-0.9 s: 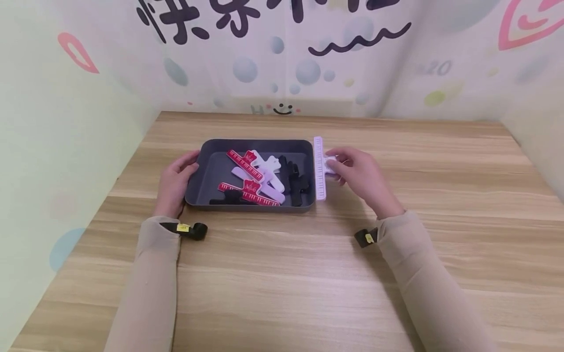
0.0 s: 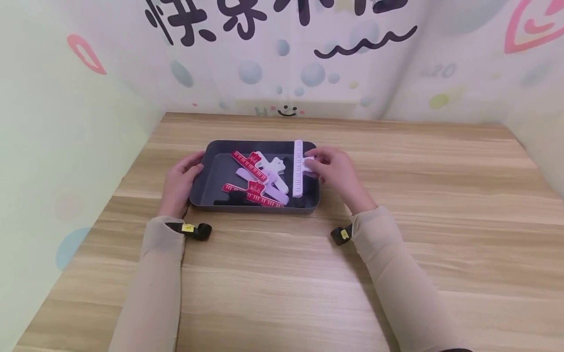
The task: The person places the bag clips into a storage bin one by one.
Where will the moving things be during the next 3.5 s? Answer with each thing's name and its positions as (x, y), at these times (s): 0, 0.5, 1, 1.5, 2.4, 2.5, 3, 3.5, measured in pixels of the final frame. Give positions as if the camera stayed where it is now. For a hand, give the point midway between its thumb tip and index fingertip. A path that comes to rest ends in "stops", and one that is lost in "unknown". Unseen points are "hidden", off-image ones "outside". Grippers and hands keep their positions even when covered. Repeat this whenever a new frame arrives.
light purple bag clip: (300, 168) (289, 167) (286, 174) (285, 176) stops
left hand: (203, 157) (203, 157) (203, 157) (202, 157) (202, 158) (203, 158) (206, 158) (216, 154)
right hand: (304, 158) (294, 159) (288, 165) (286, 166) (284, 171) (283, 172) (286, 170) (335, 160)

